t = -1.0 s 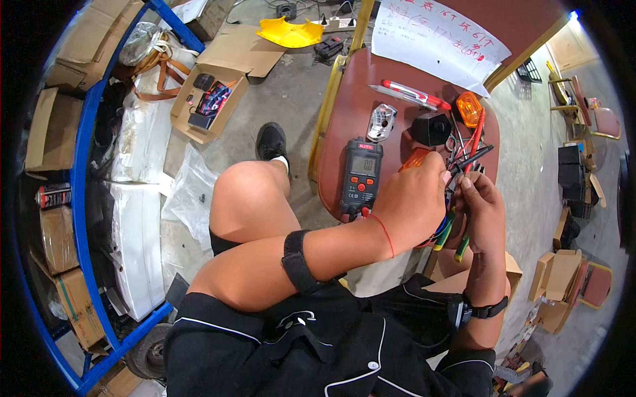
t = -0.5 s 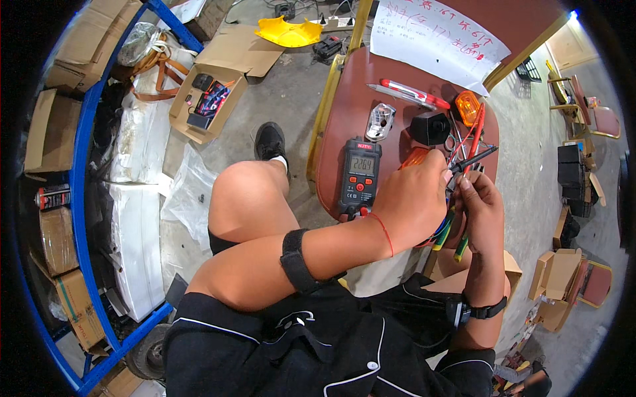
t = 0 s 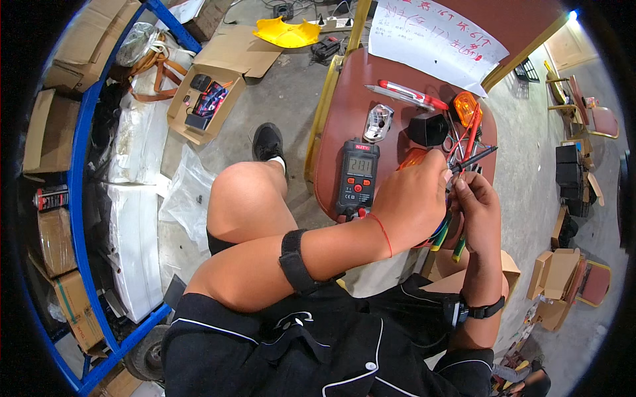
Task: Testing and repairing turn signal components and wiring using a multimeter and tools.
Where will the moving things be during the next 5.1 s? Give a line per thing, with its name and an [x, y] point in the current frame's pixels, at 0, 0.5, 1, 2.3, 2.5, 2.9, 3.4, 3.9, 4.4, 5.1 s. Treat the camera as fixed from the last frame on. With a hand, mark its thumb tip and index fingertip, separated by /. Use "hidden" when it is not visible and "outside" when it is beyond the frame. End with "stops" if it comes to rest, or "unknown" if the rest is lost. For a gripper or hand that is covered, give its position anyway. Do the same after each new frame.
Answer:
small bulb socket with green and black wires: [451, 182] [442, 177] [419, 166] [435, 257] [432, 261] [407, 234] [533, 182] [520, 190] [476, 207] [474, 206]
red multimeter probe: [472, 136] [456, 139] [434, 142] stops
black multimeter probe: [475, 158] [461, 146] [422, 121] stops
left hand: [445, 172]/[436, 174] [435, 160]/[428, 165] [408, 136]/[407, 143] [467, 167]/[464, 154] [463, 161]/[464, 145] [359, 32]/[375, 26] [342, 85]/[367, 49] [412, 225]/[429, 209] [452, 232]/[462, 194] [459, 225]/[462, 214]
right hand: [459, 180]/[453, 183] [448, 172]/[443, 176] [431, 163]/[426, 169] [485, 164]/[481, 145] [483, 166]/[480, 134] [388, 243]/[378, 216] [531, 194]/[530, 175] [522, 199]/[518, 185] [475, 226]/[487, 205] [474, 222]/[480, 204]

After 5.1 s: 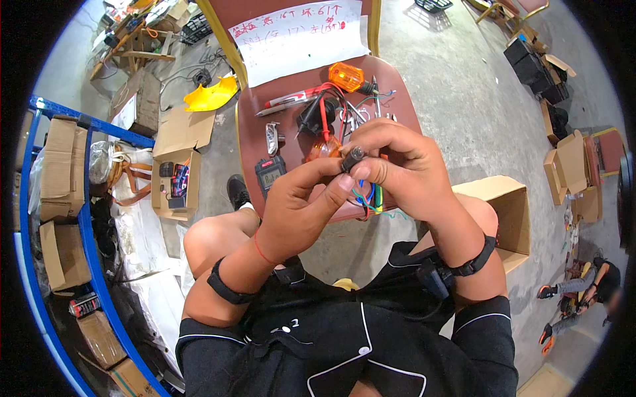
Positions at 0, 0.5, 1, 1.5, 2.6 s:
small bulb socket with green and black wires: [352, 159] [354, 155] [353, 146] [353, 141] [404, 88]
left hand: [349, 182]/[355, 171] [350, 182]/[354, 178] [348, 173]/[356, 169] [351, 175]/[364, 174] [358, 183]/[369, 192]
right hand: [355, 172]/[351, 154] [359, 164]/[348, 149] [358, 146]/[348, 146] [361, 137]/[354, 141] [415, 83]/[401, 86]

